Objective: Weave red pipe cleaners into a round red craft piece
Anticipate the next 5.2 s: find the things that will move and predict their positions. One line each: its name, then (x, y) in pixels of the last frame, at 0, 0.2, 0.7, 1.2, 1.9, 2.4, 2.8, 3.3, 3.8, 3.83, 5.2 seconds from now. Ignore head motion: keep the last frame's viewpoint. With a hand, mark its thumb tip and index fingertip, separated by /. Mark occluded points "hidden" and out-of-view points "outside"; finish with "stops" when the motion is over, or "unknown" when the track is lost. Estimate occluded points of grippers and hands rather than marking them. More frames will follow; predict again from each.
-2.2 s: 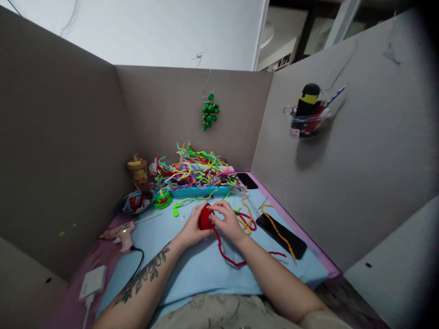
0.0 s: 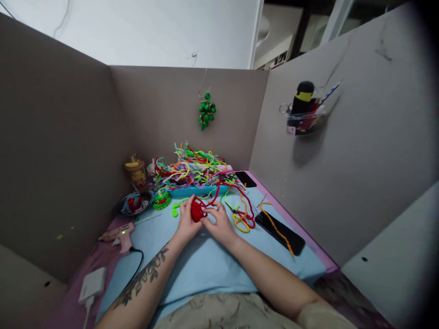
round red woven pipe cleaner piece: (198, 211) (201, 212) (203, 214) (206, 214) (206, 218) (206, 218) (204, 214) (199, 213) stops
left hand: (204, 217)/(195, 196) (206, 220)/(198, 198) (212, 224)/(201, 198) (214, 233)/(205, 200) (211, 232)/(208, 205) (211, 233)/(209, 204) (213, 227)/(202, 201) (209, 224)/(201, 201) (207, 221)/(198, 201) stops
right hand: (203, 218)/(202, 211) (205, 217)/(204, 213) (210, 213)/(208, 207) (212, 217)/(213, 219) (211, 212)/(211, 211) (211, 213)/(212, 209) (209, 217)/(211, 208) (233, 199)/(238, 188) (235, 196)/(231, 193) (233, 197)/(229, 195) (231, 199)/(235, 197)

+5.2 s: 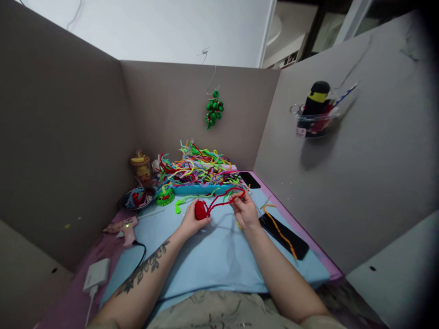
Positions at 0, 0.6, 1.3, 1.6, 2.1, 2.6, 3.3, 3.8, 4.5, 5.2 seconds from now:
left hand: (210, 219)/(199, 200) (210, 216)/(204, 202) (214, 226)/(206, 203) (209, 216)/(199, 199) (211, 216)/(204, 204) (211, 216)/(205, 205) (212, 219)/(204, 199) (207, 212)/(208, 201) stops
right hand: (235, 198)/(239, 196) (236, 199)/(240, 198) (236, 198)/(240, 198) (236, 202)/(239, 201) (233, 202)/(237, 201) (231, 203)/(235, 203) (216, 199)/(220, 199) (209, 213)/(205, 209) (210, 211)/(211, 210) (210, 214)/(210, 210)

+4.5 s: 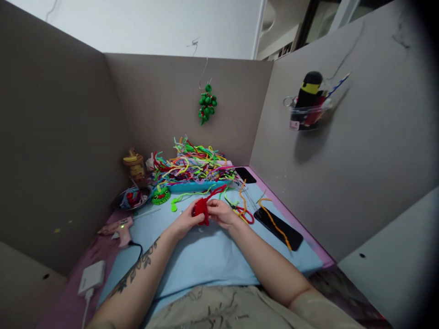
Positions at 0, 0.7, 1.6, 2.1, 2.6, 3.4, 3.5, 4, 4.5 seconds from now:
round red woven pipe cleaner piece: (201, 210) (201, 210) (191, 202) (190, 202) (190, 202) (191, 203) (190, 203) (174, 196) (179, 193)
left hand: (205, 214)/(204, 199) (204, 211)/(204, 198) (198, 203)/(186, 193) (194, 201)/(188, 193) (200, 207)/(187, 191) (199, 206)/(191, 193) (198, 204)/(189, 193) (177, 193)/(172, 191) (189, 198)/(175, 184)
right hand: (205, 209)/(207, 207) (205, 211)/(206, 208) (202, 210)/(199, 207) (200, 221)/(195, 225) (202, 216)/(197, 218) (202, 218)/(197, 219) (202, 219)/(198, 220) (206, 222)/(207, 222) (211, 208)/(212, 213)

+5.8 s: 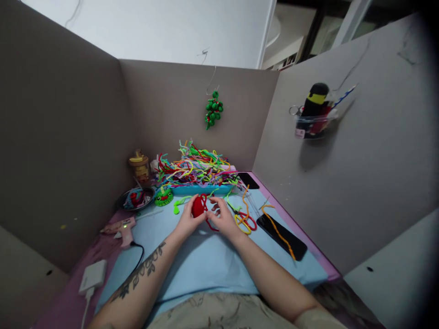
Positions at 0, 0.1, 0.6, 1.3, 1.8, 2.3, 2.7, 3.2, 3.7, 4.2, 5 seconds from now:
round red woven pipe cleaner piece: (199, 207) (193, 203) (180, 198) (205, 214) (203, 211) (196, 209) (206, 216) (204, 217) stops
left hand: (207, 214)/(199, 196) (202, 207)/(192, 192) (187, 197)/(175, 189) (213, 225)/(209, 202) (209, 216)/(203, 198) (205, 210)/(196, 201) (205, 220)/(202, 215) (207, 221)/(201, 219) (206, 220)/(200, 219) (205, 219)/(201, 213) (207, 216)/(203, 212)
right hand: (208, 213)/(208, 202) (202, 220)/(204, 206) (200, 230)/(201, 236) (212, 210)/(211, 211) (213, 208)/(210, 203) (208, 214)/(206, 212) (216, 210)/(211, 207) (215, 213)/(211, 214) (216, 212)/(213, 211) (208, 216)/(208, 218) (205, 211)/(209, 215)

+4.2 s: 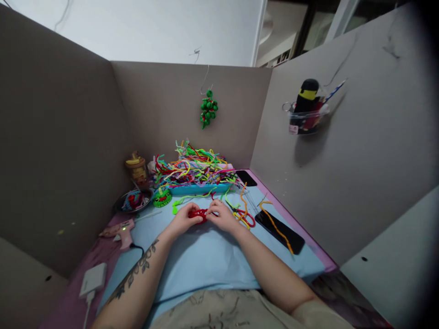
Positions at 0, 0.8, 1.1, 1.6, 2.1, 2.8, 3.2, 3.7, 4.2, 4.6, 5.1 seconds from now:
left hand: (204, 218)/(199, 213) (205, 215)/(201, 211) (204, 215)/(202, 213) (203, 214)/(200, 209) (202, 215)/(201, 212) (203, 218)/(201, 210) (204, 218)/(203, 213) (204, 216)/(202, 214) (202, 222)/(199, 214) (203, 221)/(199, 209) (204, 208)/(197, 197)
right hand: (206, 215)/(206, 217) (204, 210)/(207, 214) (209, 207)/(207, 206) (218, 211)/(215, 213) (210, 215)/(206, 215) (206, 216)/(205, 211) (204, 216)/(202, 212) (204, 215)/(203, 212) (204, 216)/(198, 210) (203, 216)/(199, 212) (205, 205)/(202, 200)

